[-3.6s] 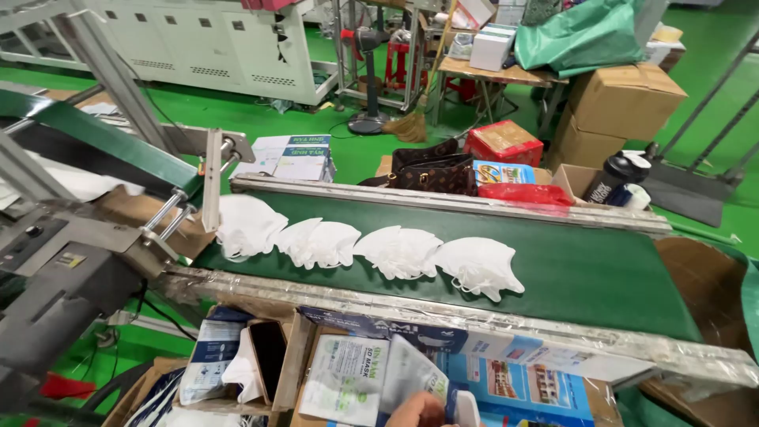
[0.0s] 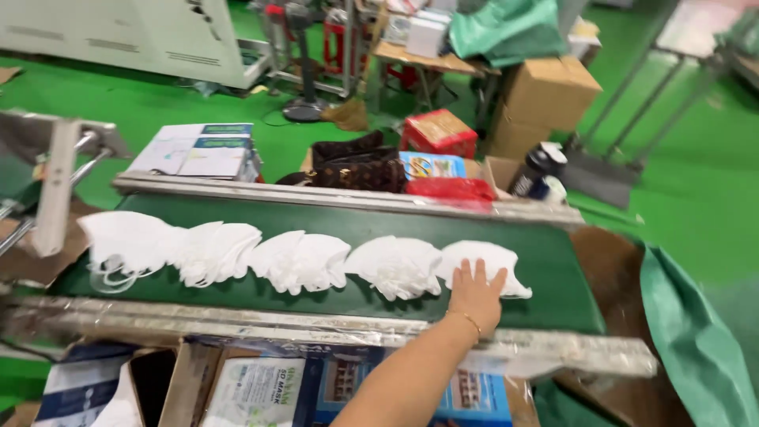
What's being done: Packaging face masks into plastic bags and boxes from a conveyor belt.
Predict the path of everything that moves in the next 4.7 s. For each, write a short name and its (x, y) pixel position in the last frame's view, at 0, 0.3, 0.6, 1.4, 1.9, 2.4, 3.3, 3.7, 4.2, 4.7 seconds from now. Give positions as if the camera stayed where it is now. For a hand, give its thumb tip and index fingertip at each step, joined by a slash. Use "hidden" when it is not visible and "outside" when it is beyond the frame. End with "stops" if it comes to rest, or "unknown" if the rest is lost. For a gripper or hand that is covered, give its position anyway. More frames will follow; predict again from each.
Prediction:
stack of white masks: (480, 266) (501, 286) (416, 377) outside (371, 418) outside hidden hidden hidden hidden
stack of white masks: (394, 266) (394, 266) (394, 266) (394, 266) (394, 266) (394, 266) (394, 266) (394, 266) (406, 261) (463, 282)
white and blue mask bag: (261, 394) (261, 394) (261, 394) (261, 394) (268, 395) (286, 401) outside outside (529, 307) hidden
left hand: (499, 301)/(496, 267) (468, 304)/(475, 277) (388, 406)/(381, 348) (305, 414)/(314, 384) (292, 384)/(289, 382) outside/(313, 419) (332, 420)/(332, 416) outside (411, 295)/(389, 259) (432, 292)/(438, 278)

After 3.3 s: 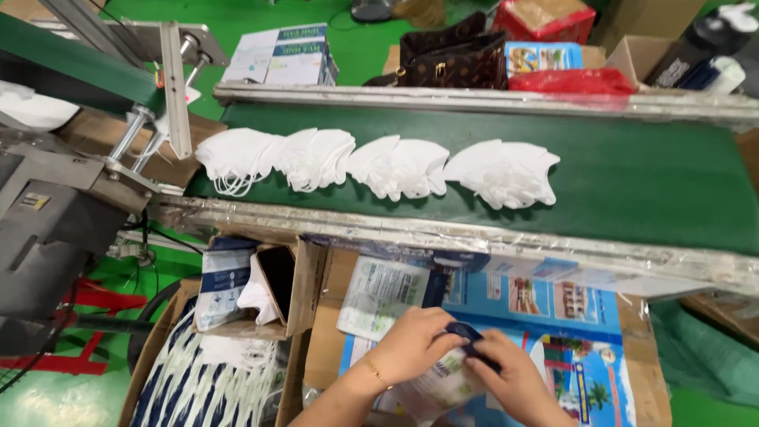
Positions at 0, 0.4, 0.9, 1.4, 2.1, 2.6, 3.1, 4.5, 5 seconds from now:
stack of white masks: (503, 173) (503, 173) (521, 183) (586, 209) (496, 353) (530, 330) (452, 360) hidden hidden
stack of white masks: (397, 167) (397, 167) (397, 167) (397, 167) (397, 167) (397, 167) (397, 167) (397, 167) (498, 175)
white and blue mask bag: (441, 374) (454, 374) (675, 242) hidden hidden hidden hidden hidden hidden
white and blue mask bag: (389, 300) (389, 300) (389, 300) (389, 300) (389, 300) (390, 301) (413, 301) (472, 374) (686, 231)
left hand: (452, 329)/(451, 325) (474, 351)/(470, 342) (538, 218)/(514, 178) (560, 217)/(566, 202) (480, 366)/(507, 311) (424, 327)/(424, 314) (437, 325)/(434, 321) (474, 350)/(472, 341) (503, 205)/(480, 166)
right hand: (472, 368)/(465, 349) (477, 354)/(475, 335) (639, 327)/(636, 304) (603, 340)/(599, 312) (481, 361)/(488, 331) (526, 343)/(523, 330) (466, 355)/(465, 332) (486, 353)/(482, 342) (632, 314)/(617, 291)

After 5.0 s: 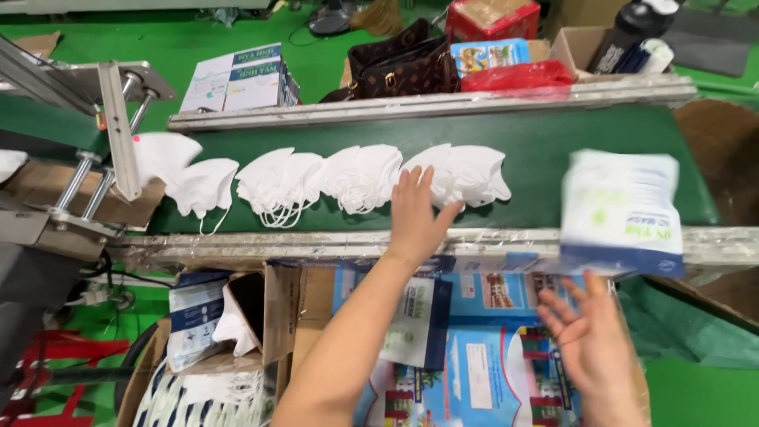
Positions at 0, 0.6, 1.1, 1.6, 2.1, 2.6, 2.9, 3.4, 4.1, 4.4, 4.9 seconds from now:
stack of white masks: (458, 174) (518, 273) (474, 342) (615, 377) (467, 343) (475, 329) (472, 339) hidden hidden hidden hidden
stack of white masks: (361, 177) (361, 177) (361, 177) (361, 177) (361, 177) (361, 177) (361, 177) (361, 177) (361, 177) (361, 177) (428, 188)
white and blue mask bag: (409, 320) (409, 320) (409, 320) (383, 321) (376, 322) (403, 315) (422, 355) (430, 383) (464, 370) (454, 395) (628, 207)
left hand: (460, 205)/(434, 170) (483, 278)/(486, 251) (459, 352)/(474, 303) (434, 334)/(429, 316) (424, 314)/(416, 314) (447, 343)/(438, 339) (441, 330)/(436, 308) (442, 329)/(441, 328) (466, 349)/(461, 343) (473, 363)/(468, 356) (444, 228)/(425, 192)
right hand: (594, 296)/(579, 274) (538, 323)/(541, 283) (472, 360)/(480, 324) (572, 333)/(548, 329) (488, 365)/(481, 349) (476, 334)/(475, 322) (473, 361)/(462, 353) (472, 368)/(470, 349) (490, 358)/(492, 354) (486, 364)/(486, 362) (545, 317)/(529, 306)

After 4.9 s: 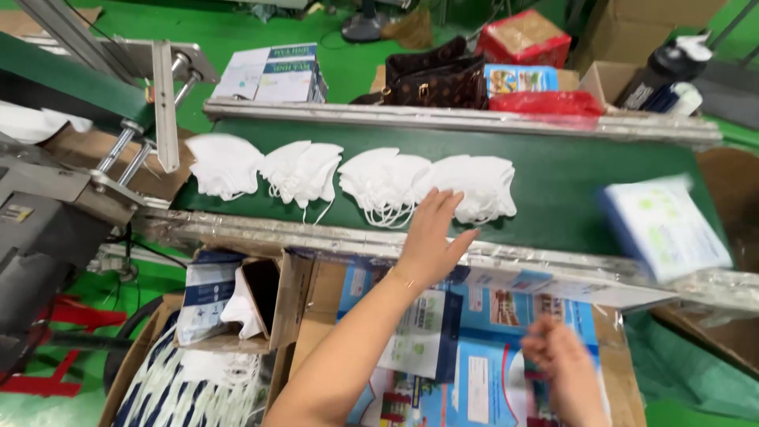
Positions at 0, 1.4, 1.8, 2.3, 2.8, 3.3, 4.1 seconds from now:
stack of white masks: (472, 187) (517, 360) (534, 375) (514, 338) (575, 389) (490, 340) (488, 356)
white and blue mask bag: (421, 332) (421, 332) (421, 332) (421, 332) (401, 310) (399, 306) (413, 319)
left hand: (473, 231)/(458, 194) (543, 268)/(537, 235) (502, 208)/(508, 212) (468, 331)/(473, 284) (445, 340)/(444, 308) (442, 339)/(442, 326) (461, 347)/(460, 343)
right hand: (559, 333)/(542, 320) (521, 366)/(521, 351) (543, 378)/(539, 363) (518, 349)/(541, 318) (533, 357)/(530, 345) (508, 358)/(501, 334) (475, 370)/(468, 362)

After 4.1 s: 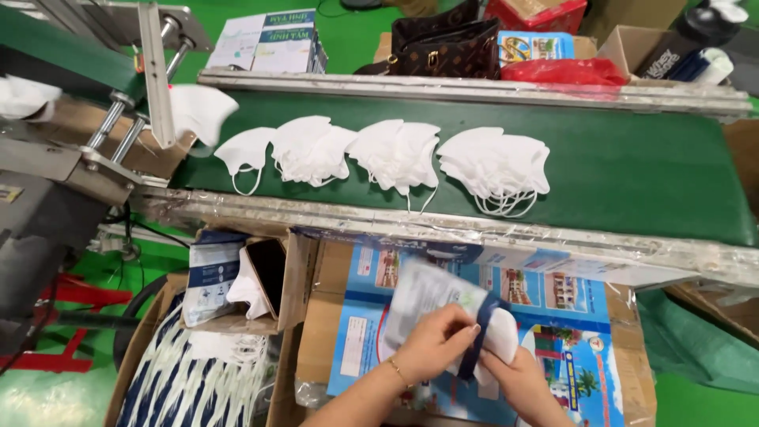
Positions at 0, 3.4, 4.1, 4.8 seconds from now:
bundle of empty mask bags: hidden (231, 406) outside (400, 352)
left hand: (474, 333)/(471, 329) outside outside/(119, 410) (359, 361)/(369, 333)

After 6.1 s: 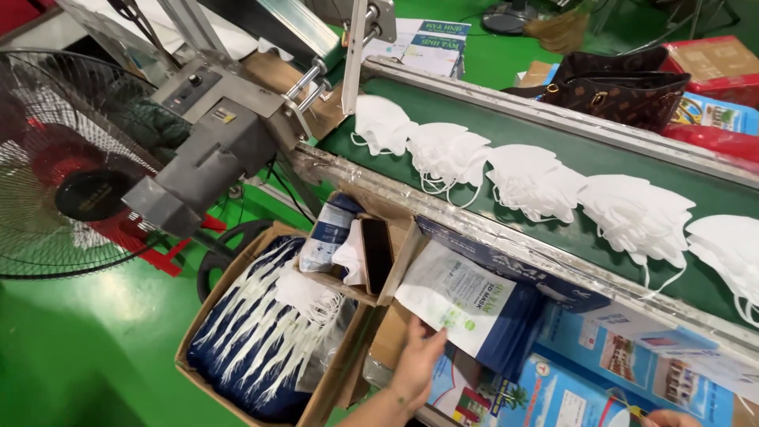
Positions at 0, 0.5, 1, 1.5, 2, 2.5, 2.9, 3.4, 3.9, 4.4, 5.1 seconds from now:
stack of white masks: (729, 255) (729, 255) outside (677, 356) (614, 397) outside (573, 382) (531, 387) (573, 398) hidden hidden
white and blue mask bag: hidden hidden hidden hidden hidden (472, 292) (466, 292) (533, 315) (546, 361) (568, 390) outside
left hand: (444, 334)/(435, 315) (497, 325)/(499, 304) outside (697, 359)/(703, 345) (597, 388)/(641, 354) (515, 326)/(518, 301) (506, 327)/(506, 304) (543, 356)/(540, 355) (587, 350)/(587, 313) (592, 359)/(587, 350) (707, 298)/(698, 264)
right hand: (678, 401)/(684, 405) outside outside/(647, 417) outside/(742, 384) (604, 402)/(627, 371) (611, 418)/(609, 397) (598, 409)/(590, 378) (556, 391)/(569, 368) (573, 403)/(566, 384) (586, 412)/(586, 398) outside

